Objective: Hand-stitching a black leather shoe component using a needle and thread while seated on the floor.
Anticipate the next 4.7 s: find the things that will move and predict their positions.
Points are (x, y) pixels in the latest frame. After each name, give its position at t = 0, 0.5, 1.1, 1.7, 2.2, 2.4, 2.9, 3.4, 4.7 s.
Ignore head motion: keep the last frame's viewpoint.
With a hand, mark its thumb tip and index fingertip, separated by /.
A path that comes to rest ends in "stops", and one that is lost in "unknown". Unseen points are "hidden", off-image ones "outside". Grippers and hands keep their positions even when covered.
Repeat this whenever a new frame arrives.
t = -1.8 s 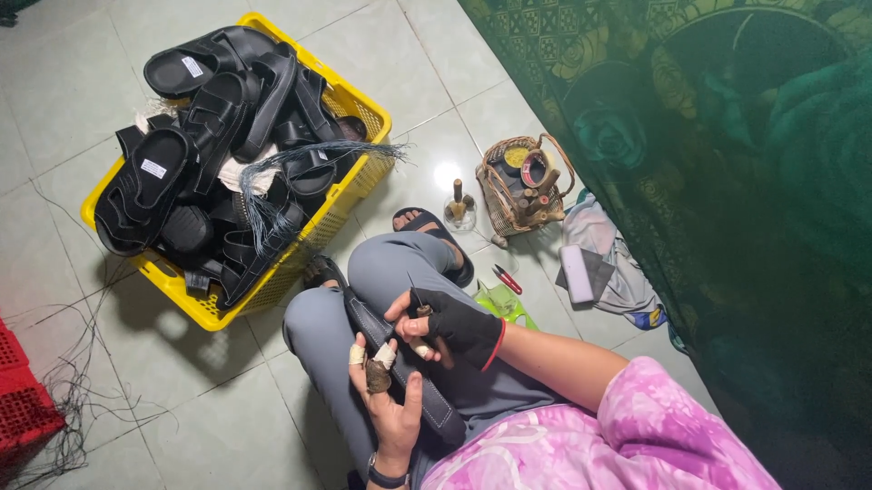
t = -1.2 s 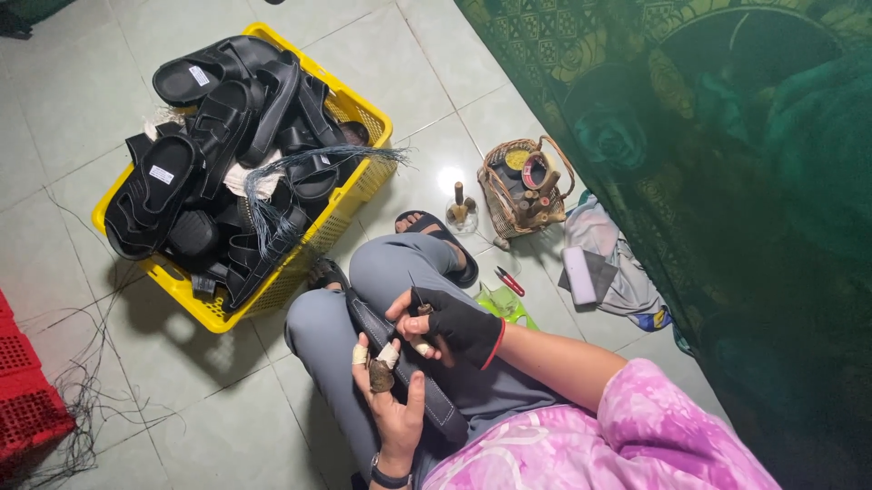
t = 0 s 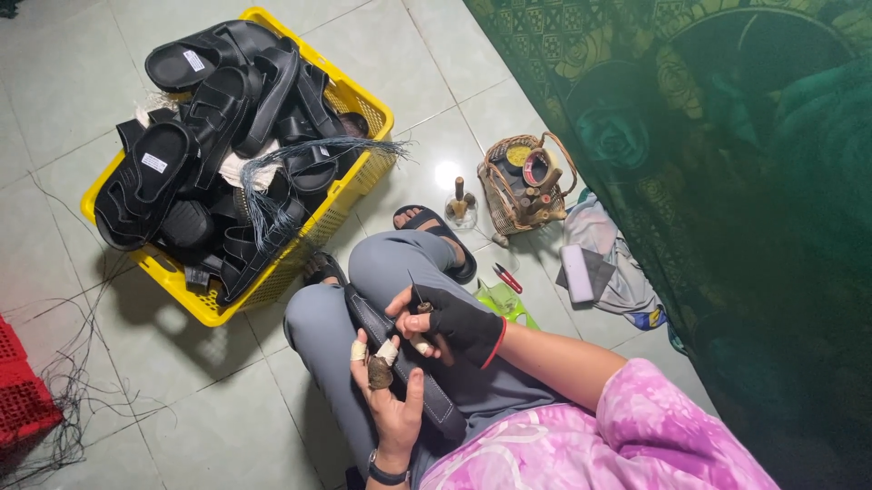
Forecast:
black leather sandal: (403, 363) (405, 363) (405, 363) (407, 328) (402, 329) (406, 331) (402, 342) (408, 343) (421, 352)
wooden-handled stitching awl: (428, 313) (430, 312) (425, 314) (486, 383) (470, 381) (477, 385) (466, 398) hidden (502, 405)
left hand: (420, 372)/(397, 342) (421, 371)/(399, 339) (425, 373)/(399, 339) (462, 418)/(388, 340) (460, 420)/(392, 344) (463, 423)/(396, 347) (471, 422)/(394, 361) (470, 437)/(409, 372) (109, 352)/(124, 348)
right hand: (412, 324)/(395, 311) (413, 323)/(395, 311) (416, 331)/(396, 304) (514, 395)/(462, 380) (493, 393)/(451, 383) (505, 404)/(464, 388) (482, 407)/(443, 392) (485, 436)/(464, 403) (449, 337)/(431, 331)

